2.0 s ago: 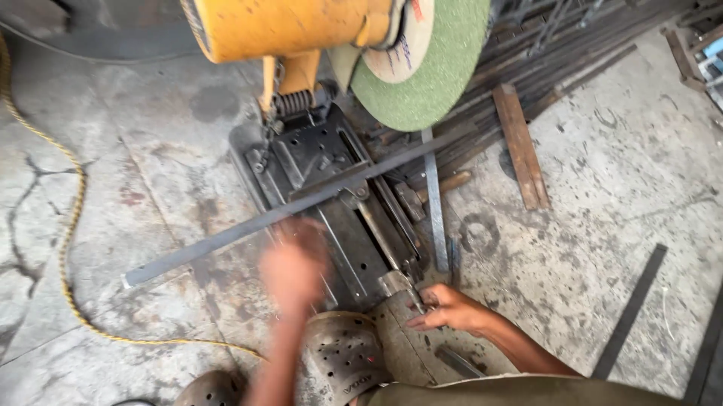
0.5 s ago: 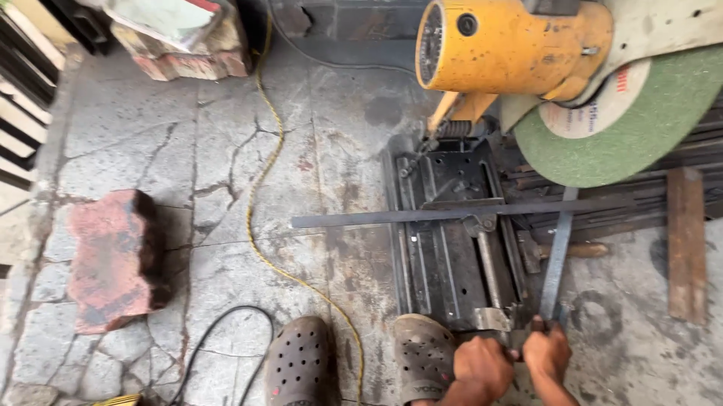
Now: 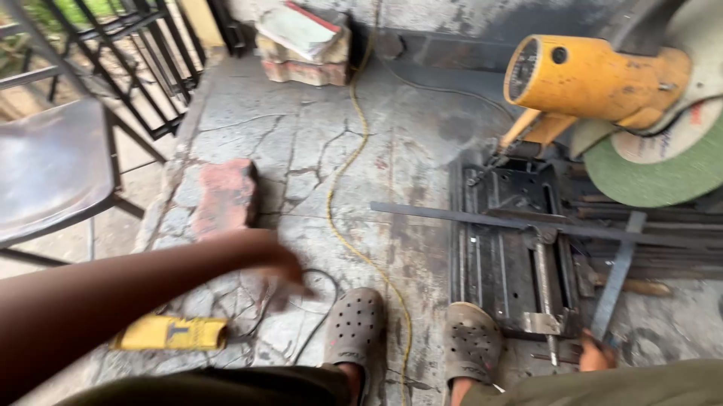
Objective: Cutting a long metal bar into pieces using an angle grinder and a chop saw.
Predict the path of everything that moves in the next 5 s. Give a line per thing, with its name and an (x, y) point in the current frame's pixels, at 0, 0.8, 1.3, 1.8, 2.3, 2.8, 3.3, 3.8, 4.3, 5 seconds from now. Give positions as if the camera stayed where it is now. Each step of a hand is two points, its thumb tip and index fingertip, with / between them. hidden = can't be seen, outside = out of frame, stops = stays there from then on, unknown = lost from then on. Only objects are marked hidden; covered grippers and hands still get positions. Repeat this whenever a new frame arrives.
yellow angle grinder with red disc: (167, 333) (118, 354) (80, 268) outside (661, 128) outside (709, 92) (530, 123) (432, 145) (397, 148)
left hand: (335, 340)/(318, 335) (166, 328)/(129, 395) unknown
right hand: (580, 335)/(581, 347) (558, 297)/(557, 298) unknown

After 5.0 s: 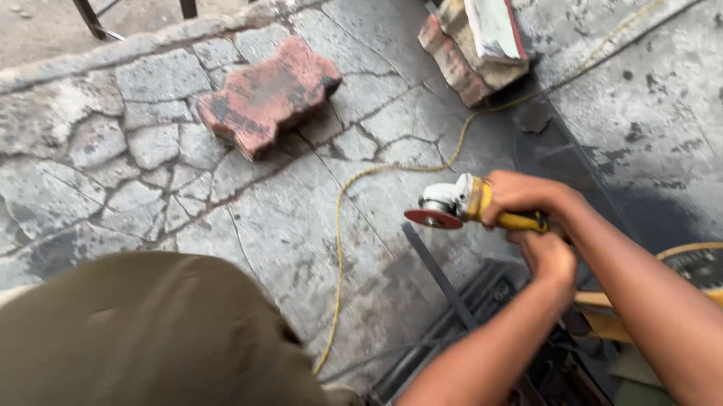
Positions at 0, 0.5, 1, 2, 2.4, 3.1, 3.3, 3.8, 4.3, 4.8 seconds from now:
left hand: (552, 224)/(517, 231) (562, 219)/(514, 230) (564, 216)/(520, 226) (564, 211)/(517, 224) (566, 214)/(527, 219) (565, 215)/(526, 215) (562, 207)/(511, 222) (568, 208)/(519, 222) (566, 208)/(536, 211) (557, 220)/(540, 207)

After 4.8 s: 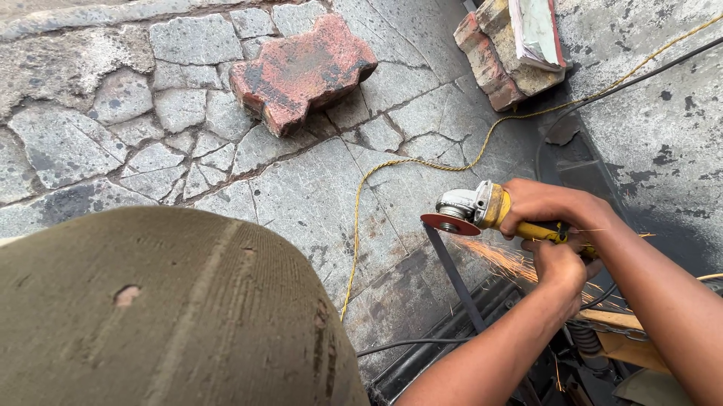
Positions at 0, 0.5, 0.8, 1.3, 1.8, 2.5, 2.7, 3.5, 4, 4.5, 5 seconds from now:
left hand: (569, 243)/(551, 229) (569, 240)/(537, 228) (577, 237)/(537, 230) (584, 232)/(547, 229) (582, 233)/(553, 226) (581, 236)/(552, 228) (573, 240)/(564, 228) (578, 236)/(563, 228) (577, 227)/(566, 231) (576, 235)/(566, 228) (577, 229)/(564, 229)

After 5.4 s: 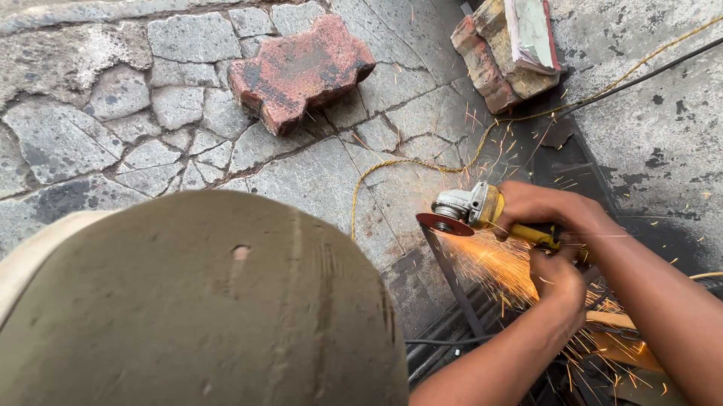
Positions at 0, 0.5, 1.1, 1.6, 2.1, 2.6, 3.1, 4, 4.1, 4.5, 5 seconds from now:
left hand: (559, 252)/(550, 234) (558, 250)/(548, 233) (563, 241)/(556, 239) (567, 243)/(554, 236) (569, 232)/(556, 233) (561, 248)/(555, 238) (572, 233)/(562, 234) (577, 235)/(563, 231) (569, 238)/(560, 233) (566, 240)/(551, 234) (572, 228)/(548, 228)

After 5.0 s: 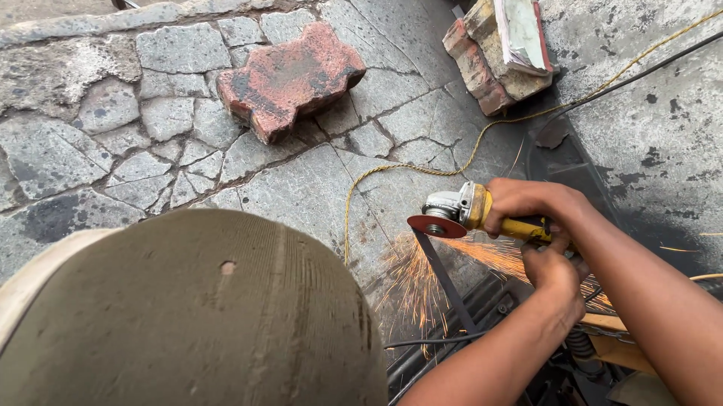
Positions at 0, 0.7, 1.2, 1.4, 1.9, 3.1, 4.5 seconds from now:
yellow angle grinder with red disc: (488, 213) (482, 213) (501, 219) (497, 220) (495, 221) (494, 219) (537, 223)
left hand: (565, 226)/(542, 227) (558, 221)/(547, 220) (567, 231)/(576, 240) (563, 233)/(556, 237) (556, 236)/(552, 239) (551, 241)/(553, 244) (348, 200)/(343, 195)
right hand: (496, 234)/(491, 225) (490, 235)/(486, 224) (510, 240)/(505, 229) (506, 242)/(499, 230) (502, 241)/(497, 230) (501, 240)/(494, 226) (526, 216)/(513, 205)

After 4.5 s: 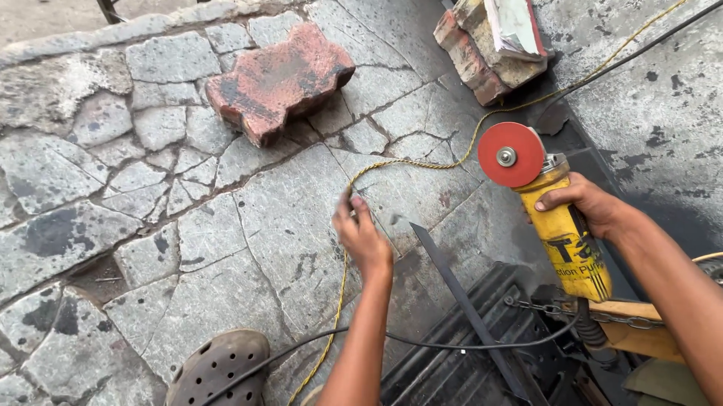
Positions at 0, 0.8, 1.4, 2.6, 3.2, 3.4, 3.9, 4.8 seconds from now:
yellow angle grinder with red disc: (554, 214) (516, 219) (518, 222) (516, 206) (531, 211) (528, 225) (535, 231) (569, 262)
left hand: (353, 197)/(348, 192) (626, 281)/(581, 239) (623, 281)/(589, 236) (617, 260)/(581, 213) (640, 271)/(624, 219) (649, 302)/(611, 240) (648, 300)/(617, 252) (604, 371)/(541, 283)
right hand: (541, 207)/(528, 196) (517, 240)/(508, 225) (520, 244)/(515, 233) (513, 233)/(506, 206) (531, 235)/(536, 220) (530, 245)/(532, 234) (528, 254)/(533, 235) (548, 243)/(550, 247)

